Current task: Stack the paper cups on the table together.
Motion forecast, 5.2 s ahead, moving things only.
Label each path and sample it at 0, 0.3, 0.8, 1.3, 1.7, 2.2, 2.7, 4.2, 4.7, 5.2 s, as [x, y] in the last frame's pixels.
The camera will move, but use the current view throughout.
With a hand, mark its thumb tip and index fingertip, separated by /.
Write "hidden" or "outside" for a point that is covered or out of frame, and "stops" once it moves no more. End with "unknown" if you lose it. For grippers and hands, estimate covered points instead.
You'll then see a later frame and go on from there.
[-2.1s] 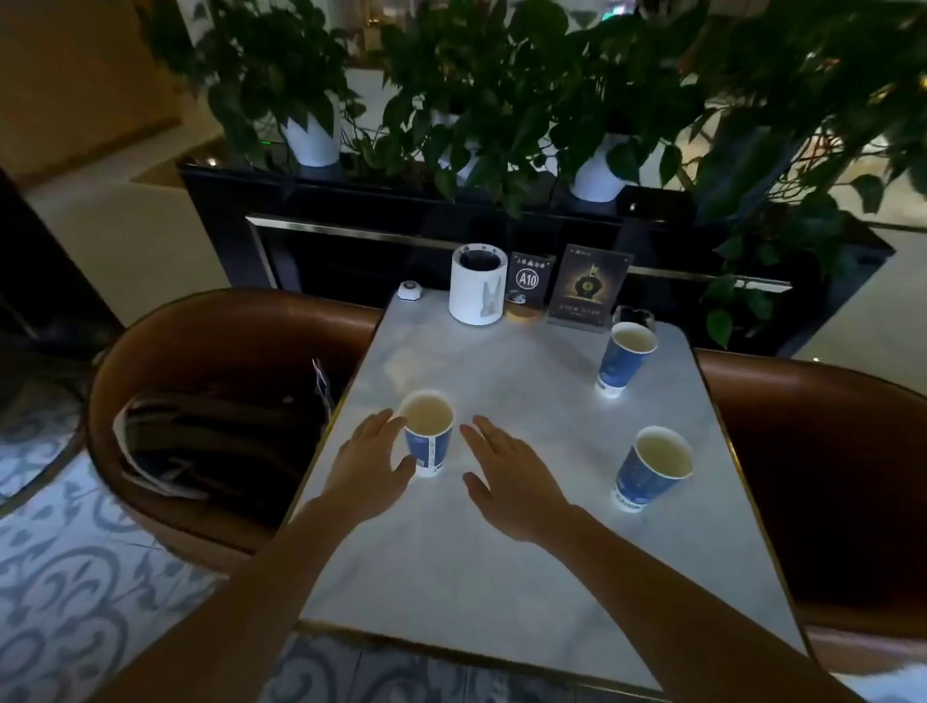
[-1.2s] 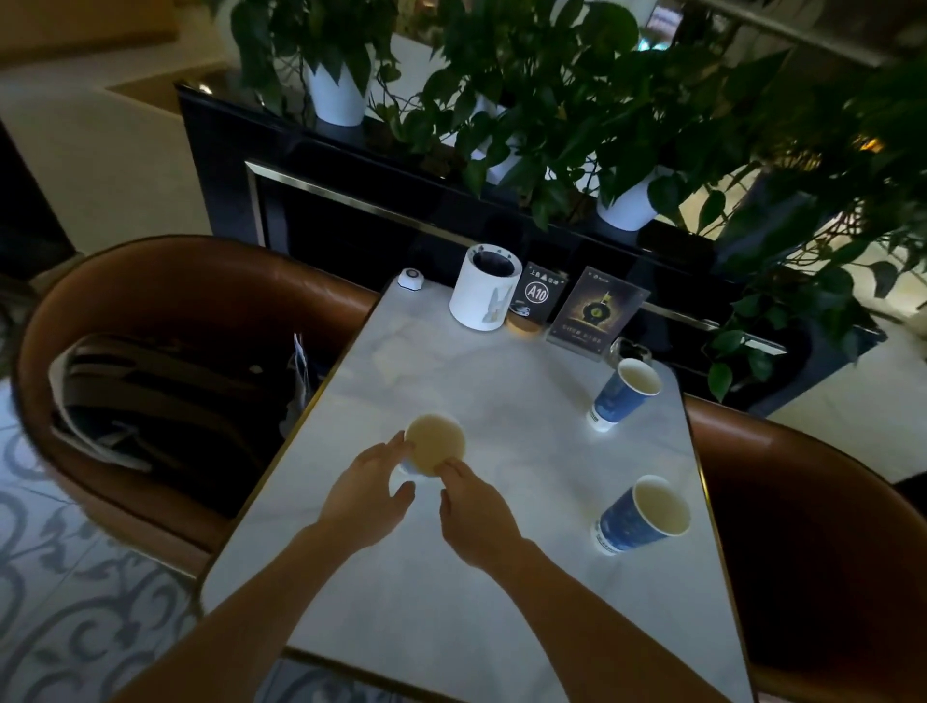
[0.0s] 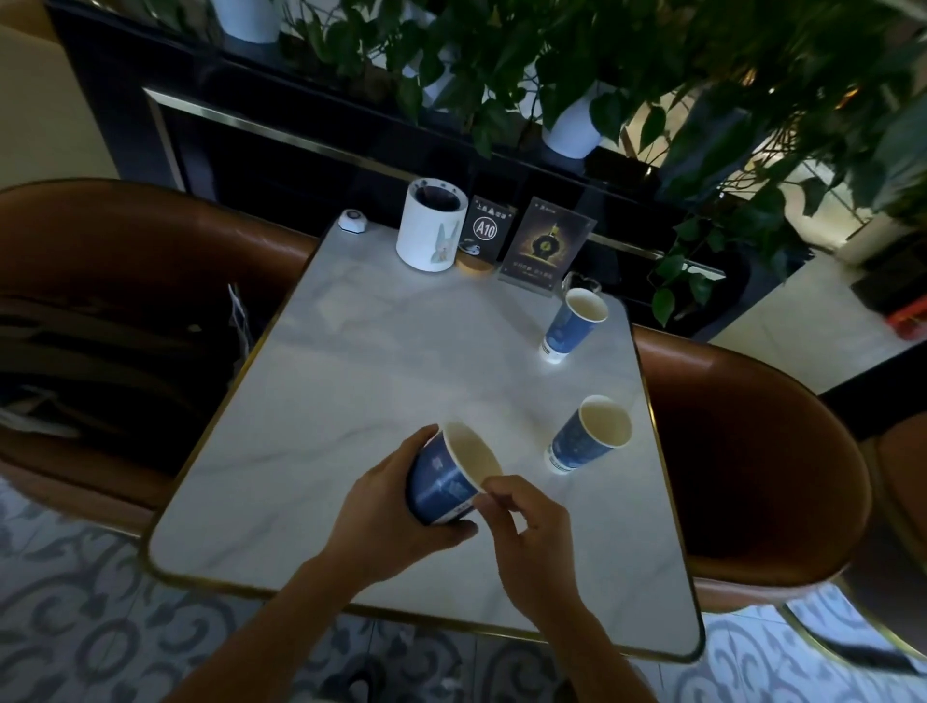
blue paper cup: [450, 474] [451, 507] [475, 504] [543, 492] [546, 506] [549, 519] [559, 530] [599, 529] [587, 500] [567, 454]
blue paper cup: [588, 435] [588, 435] [588, 435] [588, 435] [600, 439] [616, 439] [636, 465] [625, 510] [608, 480] [574, 442]
left hand: [477, 531]/[438, 426] [473, 568]/[449, 474] [500, 561]/[465, 480] [576, 539]/[533, 473] [582, 551]/[532, 485] [586, 560]/[534, 495] [598, 576]/[544, 504] [636, 580]/[596, 497] [620, 546]/[582, 471] [599, 494]/[561, 431]
right hand: [477, 490]/[478, 494] [485, 529]/[483, 532] [542, 515]/[535, 505] [639, 445]/[640, 427] [612, 460]/[611, 457] [651, 448]/[663, 465] [694, 447]/[686, 464] [657, 511]/[626, 466] [629, 475]/[605, 447] [602, 397]/[588, 389]

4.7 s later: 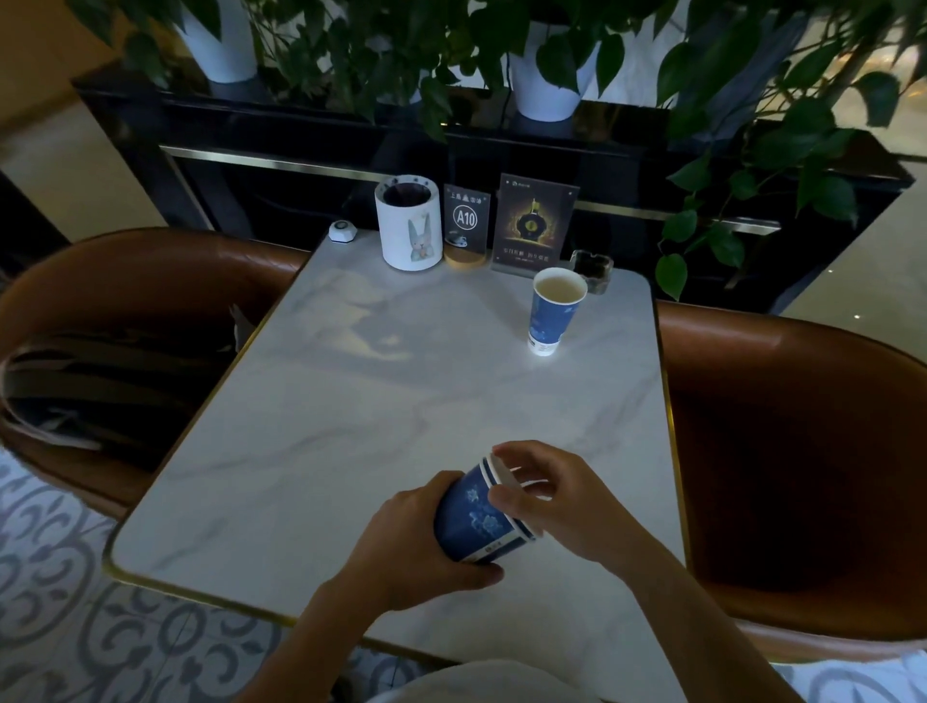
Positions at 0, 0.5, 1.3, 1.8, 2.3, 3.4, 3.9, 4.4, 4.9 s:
blue paper cup: [477, 517] [471, 462] [458, 435] [456, 451] [437, 500] [414, 566] [418, 571] [415, 611] outside
blue paper cup: [503, 494] [494, 446] [476, 420] [473, 433] [458, 472] [437, 534] [444, 535] [444, 564] [443, 674]
blue paper cup: [553, 309] [553, 309] [552, 308] [552, 316] [535, 394] [494, 480] [463, 513] [453, 553] [460, 663]
left hand: [502, 577]/[481, 483] [497, 510]/[470, 435] [484, 474]/[458, 417] [483, 495]/[452, 431] [470, 553]/[432, 471] [447, 623]/[406, 529] [452, 628]/[414, 527] [467, 671]/[433, 555] outside/[421, 653]
right hand: [493, 490]/[492, 454] [509, 394]/[504, 385] [567, 318]/[568, 315] [564, 331]/[576, 326] [579, 336]/[575, 370] [521, 409]/[522, 452] [470, 475]/[489, 517] [406, 585]/[415, 504] outside/[420, 597]

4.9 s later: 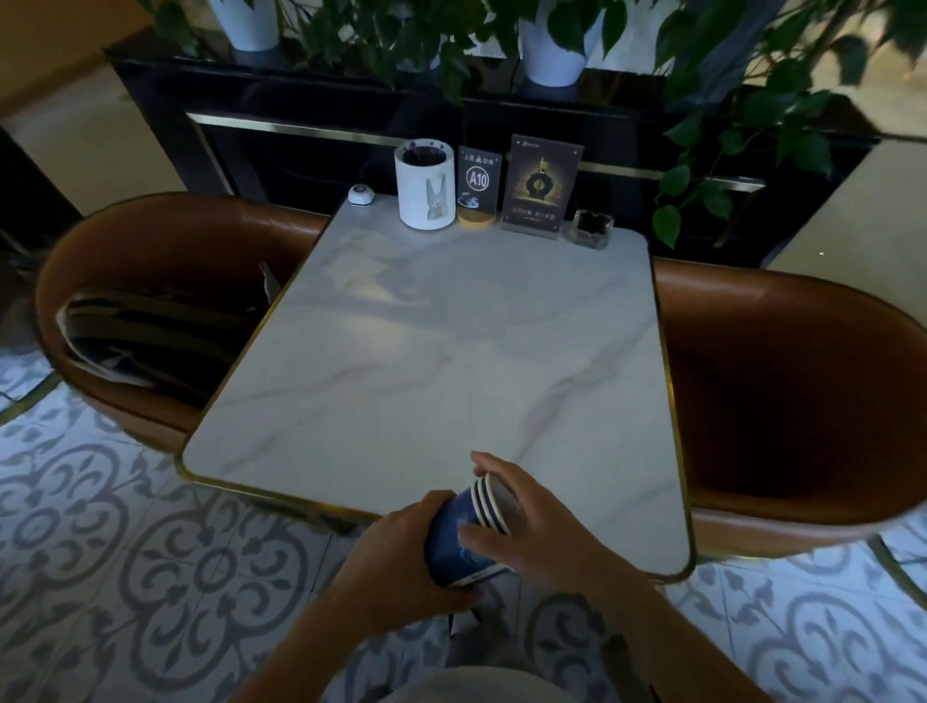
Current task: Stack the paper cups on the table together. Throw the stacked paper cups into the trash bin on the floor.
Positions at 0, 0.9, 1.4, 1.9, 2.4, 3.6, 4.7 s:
blue paper cup: [459, 538] outside outside outside outside hidden hidden
blue paper cup: [488, 509] outside outside outside outside hidden hidden
blue paper cup: [501, 503] outside outside outside outside outside outside
left hand: [490, 591]/[469, 497] outside outside outside outside outside/[715, 699] outside
right hand: [457, 526]/[470, 448] outside/[507, 692] outside outside outside outside outside

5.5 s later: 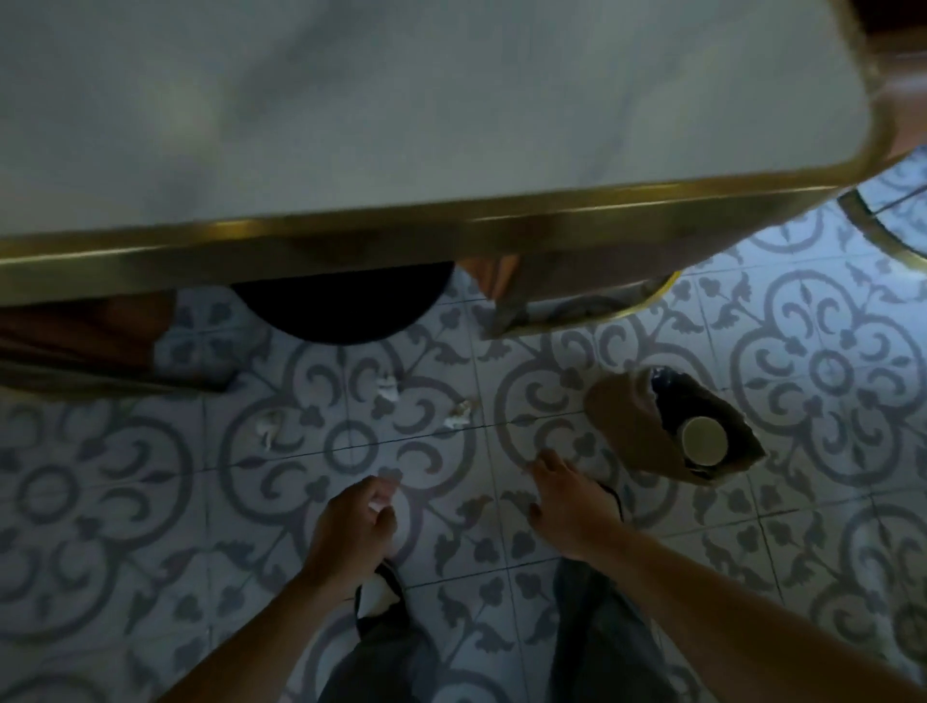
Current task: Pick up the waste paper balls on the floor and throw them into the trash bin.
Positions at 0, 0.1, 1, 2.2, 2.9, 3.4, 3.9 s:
left hand: [386, 508]/[400, 495] [358, 517]/[368, 506] [352, 436]/[354, 434] [391, 406]/[397, 383] [380, 394]/[386, 392] [390, 368]/[387, 389] [379, 364]/[385, 391]
right hand: [527, 497]/[524, 462] [497, 500]/[495, 465] [440, 414]/[429, 399] [473, 422]/[444, 414] stops

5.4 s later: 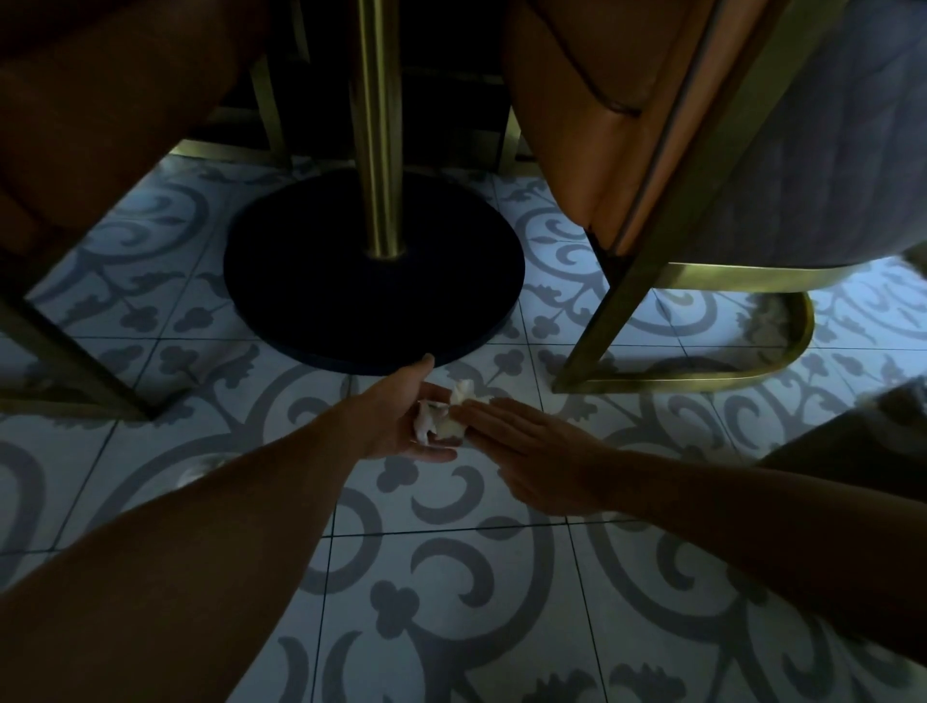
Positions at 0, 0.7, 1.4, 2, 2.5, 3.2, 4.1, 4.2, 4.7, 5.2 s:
crumpled white paper ball: [429, 423] [410, 436] [127, 479] [46, 556] [57, 637] outside hidden hidden hidden outside
crumpled white paper ball: [453, 410] [423, 419] [132, 463] [49, 542] [62, 621] outside hidden hidden hidden outside
crumpled white paper ball: [203, 470] [203, 470] [203, 470] [203, 470] [226, 531] outside outside outside [476, 564] outside
left hand: [434, 361]/[461, 407] [439, 397]/[435, 424] [128, 437]/[149, 466] [36, 523]/[77, 543] [45, 599]/[86, 619] outside unknown
right hand: [505, 472]/[463, 418] [483, 482]/[425, 444] [349, 483]/[311, 447] [224, 520]/[182, 488] [254, 542]/[232, 530] outside outside outside [419, 535]/[367, 510] outside

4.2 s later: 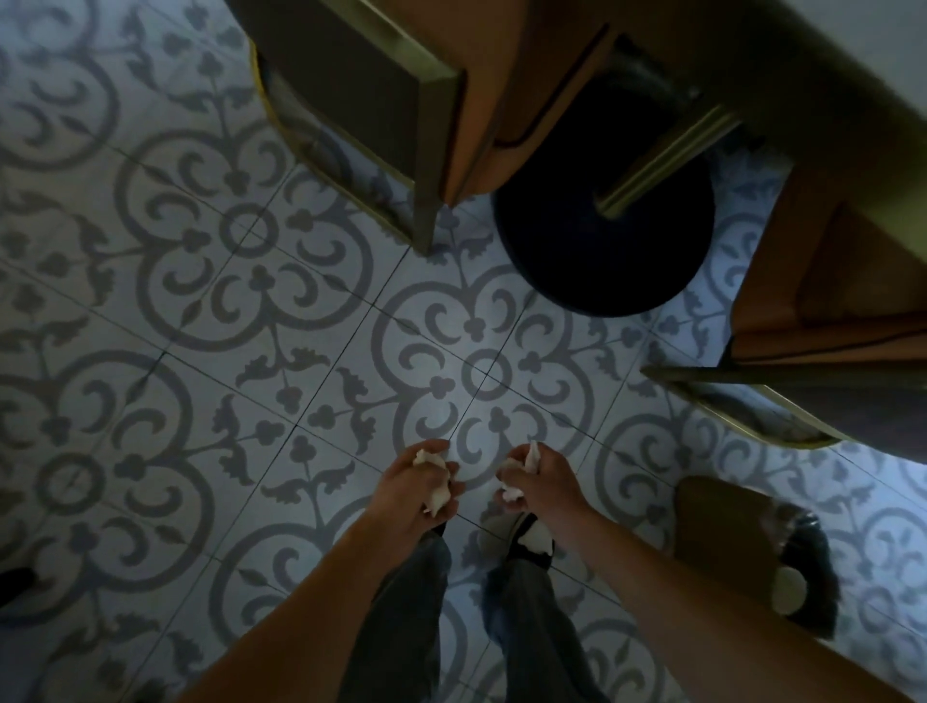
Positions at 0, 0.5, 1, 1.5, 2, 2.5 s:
crumpled white paper ball: [435, 493] [528, 490] [682, 558] [843, 641] [853, 647] [856, 642]
crumpled white paper ball: [430, 464] [531, 465] [696, 542] [852, 632] [861, 637] [862, 628]
crumpled white paper ball: [521, 471] [601, 491] [771, 588] [877, 673] [877, 668] [866, 659]
left hand: [440, 471]/[450, 450] [527, 450]/[554, 452] [688, 535]/[708, 526] [857, 628]/[867, 641] [874, 633]/[868, 639] [873, 611]/[868, 634]
right hand: [503, 473]/[507, 463] [591, 476]/[585, 466] [774, 579]/[760, 563] [875, 665]/[860, 648] [872, 663]/[867, 647] [871, 658]/[860, 640]

